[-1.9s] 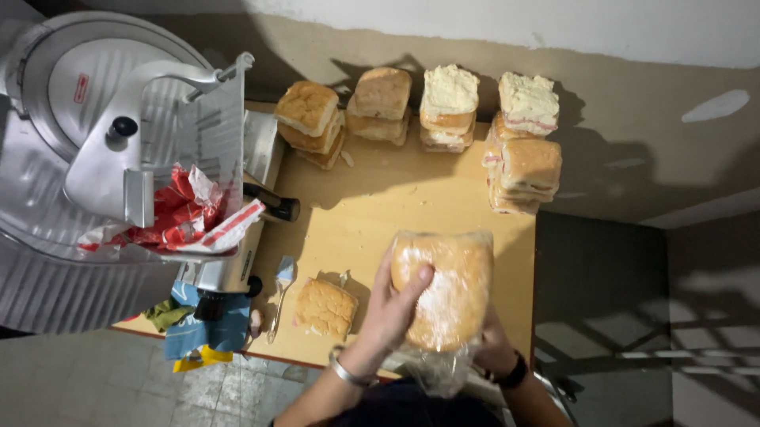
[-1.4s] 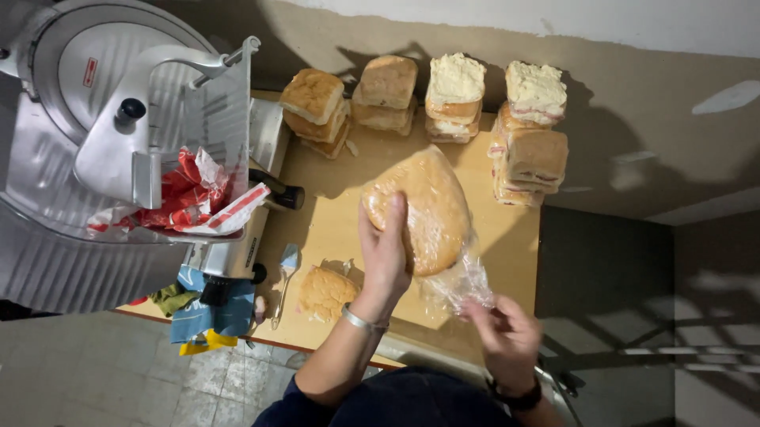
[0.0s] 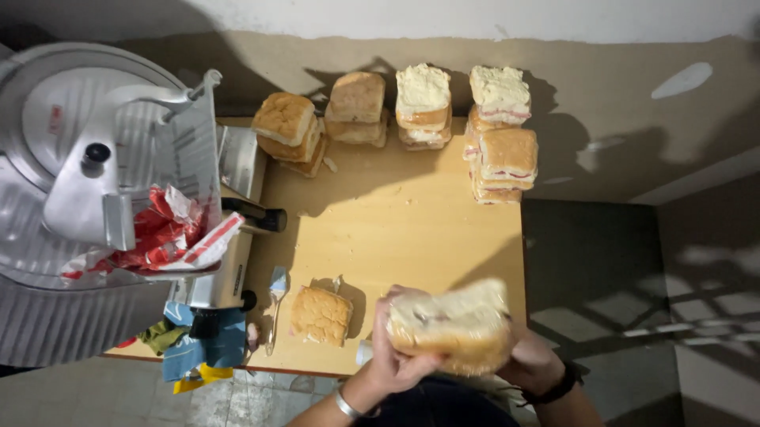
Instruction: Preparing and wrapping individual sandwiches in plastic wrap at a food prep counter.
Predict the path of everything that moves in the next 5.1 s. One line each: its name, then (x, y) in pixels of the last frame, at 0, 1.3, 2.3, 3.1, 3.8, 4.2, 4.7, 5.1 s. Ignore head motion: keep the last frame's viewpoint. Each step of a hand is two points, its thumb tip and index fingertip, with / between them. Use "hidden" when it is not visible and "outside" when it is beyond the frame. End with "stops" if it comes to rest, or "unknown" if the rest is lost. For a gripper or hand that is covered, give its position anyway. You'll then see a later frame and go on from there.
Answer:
plastic-wrapped sandwich: (451, 329) (465, 305) (461, 282) (367, 71) hidden hidden hidden hidden
roll of plastic wrap: (370, 355) (370, 355) (370, 355) (370, 355) (370, 355) (370, 355) (417, 383) (425, 388)
left hand: (442, 351)/(411, 300) (428, 355)/(427, 294) (452, 304)/(442, 260) (352, 68)/(338, 76) (389, 294)/(386, 271) (399, 305)/(398, 289) (399, 316)/(395, 295) (384, 312)/(383, 310)
right hand: (488, 314)/(458, 309) (473, 322)/(473, 285) (495, 275)/(481, 263) (512, 296)/(473, 294) (505, 326)/(515, 312) (501, 336)/(517, 320) (512, 338)/(517, 333) (533, 353)/(526, 350)

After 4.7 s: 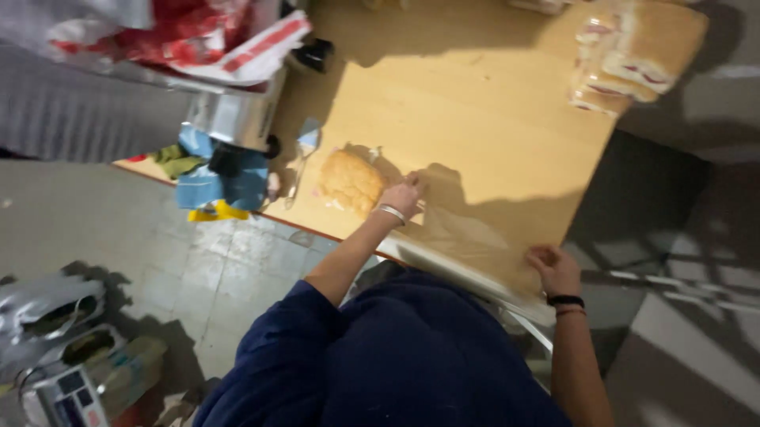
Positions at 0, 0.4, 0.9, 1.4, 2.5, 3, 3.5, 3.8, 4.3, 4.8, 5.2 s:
roll of plastic wrap: (465, 276) (477, 280) (488, 314) (494, 324) (488, 272) (475, 283) (457, 287) (458, 288) (455, 296) stops
left hand: (423, 206)/(424, 185) (414, 197)/(412, 196) (390, 249)/(394, 245) (449, 72)/(445, 68) (453, 64)/(435, 44) (443, 193)/(435, 177) (367, 273)/(360, 272) (372, 258)/(362, 259) (408, 228)/(401, 207) (422, 170)/(427, 130) (352, 188)/(368, 145)
right hand: (532, 255)/(538, 252) (553, 273)/(546, 269) (620, 312)/(603, 298) (675, 169)/(672, 168) (607, 121)/(627, 130) (615, 122)/(630, 127) (578, 269)/(567, 284) (551, 309)/(541, 315) (554, 299)/(570, 297) (522, 276)/(548, 256) (524, 254)/(553, 239)

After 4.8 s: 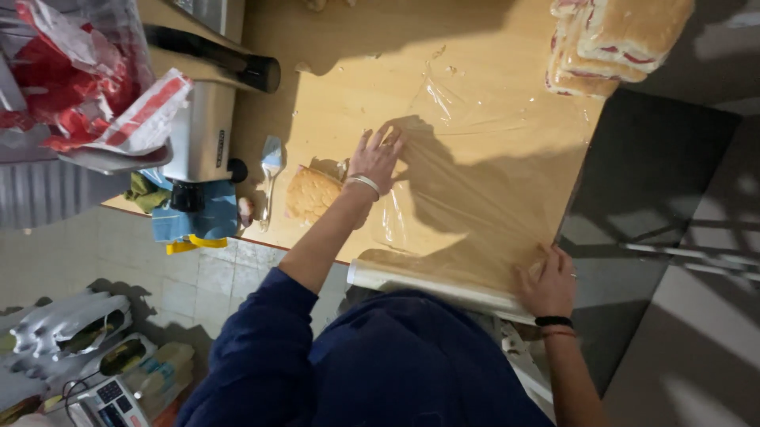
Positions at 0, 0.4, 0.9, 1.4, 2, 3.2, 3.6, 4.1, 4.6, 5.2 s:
sandwich with cracked golden crust: (312, 195) (332, 205) (326, 214) (341, 222) (485, 194) (479, 214) (479, 214) (484, 215) (493, 209) (493, 195)
left hand: (403, 174)/(403, 131) (333, 201)/(344, 155) (303, 222)/(328, 175) (321, 230)/(335, 200) (478, 180)/(457, 142) (405, 217)/(404, 226) (399, 218)/(407, 215) (455, 238)/(470, 194) (467, 215)/(484, 167) (474, 196)/(491, 162)
right hand: (520, 270)/(546, 248) (517, 251)/(546, 233) (435, 246)/(465, 216) (362, 256)/(375, 209) (521, 206)/(534, 193) (552, 262)/(542, 254) (545, 251)/(542, 244) (518, 235)/(528, 190) (504, 238)/(517, 182) (512, 221)/(525, 176)

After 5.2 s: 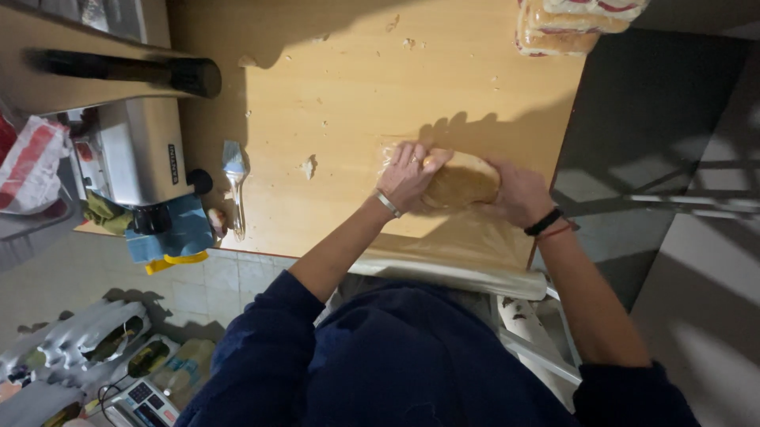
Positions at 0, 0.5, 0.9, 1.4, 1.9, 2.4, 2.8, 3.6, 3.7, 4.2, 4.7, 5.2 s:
sandwich with cracked golden crust: (460, 180) (452, 201) (448, 212) (437, 212) (443, 213) (442, 155) (440, 151) (456, 130) stops
roll of plastic wrap: (446, 275) (446, 275) (446, 275) (432, 259) (430, 265) (432, 233) (437, 252) (413, 240) (436, 258) (408, 247) (423, 236) (423, 236)
blue silicone pastry brush: (235, 184) (235, 184) (235, 184) (235, 184) (235, 184) (235, 184) (235, 184) (235, 184) (235, 184) (236, 201) (424, 196) (478, 201)
left hand: (436, 185)/(448, 149) (415, 196)/(431, 185) (381, 198)/(394, 187) (406, 267)/(418, 249) (408, 276)/(422, 267) (420, 245)/(437, 226) (420, 260)/(443, 245) (418, 272)/(432, 255) (415, 267)/(423, 247) (359, 285)/(368, 271) (336, 200)/(346, 184) (352, 208)/(360, 170)
right hand: (478, 209)/(488, 160) (481, 212)/(484, 206) (516, 227)/(512, 220) (441, 246)/(444, 199) (449, 236)/(435, 209) (436, 189)/(429, 151) (445, 186)/(431, 146) (294, 232)/(287, 225) (256, 239)/(245, 235) (225, 235)/(216, 227) (386, 206)/(380, 196) (428, 202)/(430, 198)

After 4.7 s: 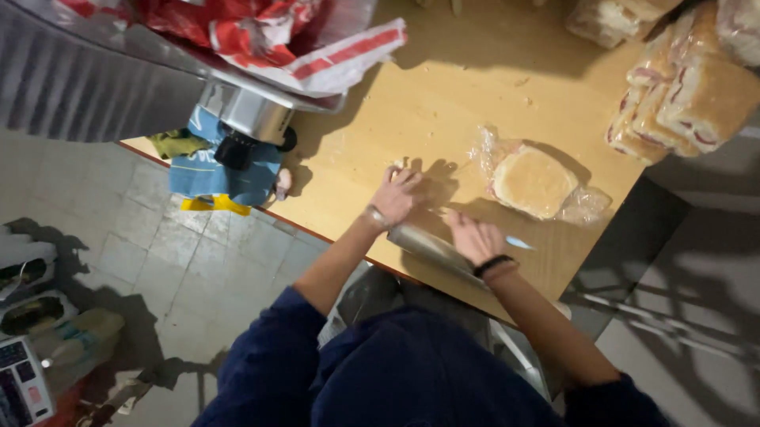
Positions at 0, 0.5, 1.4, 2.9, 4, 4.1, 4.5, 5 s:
sandwich with cracked golden crust: (534, 181) (534, 181) (534, 181) (533, 190) (624, 186) (628, 192) (588, 234) (558, 254)
roll of plastic wrap: (457, 260) (457, 260) (457, 260) (486, 280) (459, 279) stops
blue silicone pastry brush: (487, 230) (523, 251) (483, 231) (316, 151) stops
left hand: (412, 205)/(429, 194) (425, 217)/(449, 186) (452, 262)/(450, 221) (530, 197)/(550, 166) (646, 203)/(666, 190) (646, 231)/(672, 210) (683, 263)/(728, 162) (580, 249)/(565, 240)
right hand: (462, 226)/(456, 215) (491, 236)/(493, 234) (459, 248)/(460, 239) (472, 293)/(484, 257) (608, 292)/(602, 225) (661, 274)/(627, 205) (600, 260)/(606, 227) (595, 252)/(568, 209)

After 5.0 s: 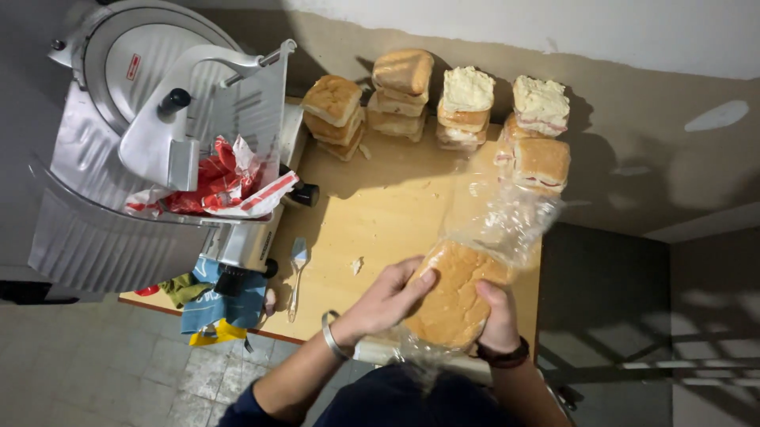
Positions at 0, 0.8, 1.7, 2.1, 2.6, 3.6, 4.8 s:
sandwich with cracked golden crust: (457, 294) (442, 303) (434, 280) (411, 244) (433, 292) (506, 328) (483, 278)
left hand: (436, 279)/(441, 279) (416, 289)/(432, 282) (423, 277)/(425, 261) (389, 242)/(393, 226) (428, 323)/(422, 291) (443, 369)/(442, 259) (458, 310)/(449, 278)
right hand: (483, 285)/(461, 261) (464, 271)/(458, 249) (464, 299)/(471, 261) (485, 318)/(485, 313) (530, 291)/(462, 300) (491, 373)/(502, 327) (520, 284)/(505, 270)

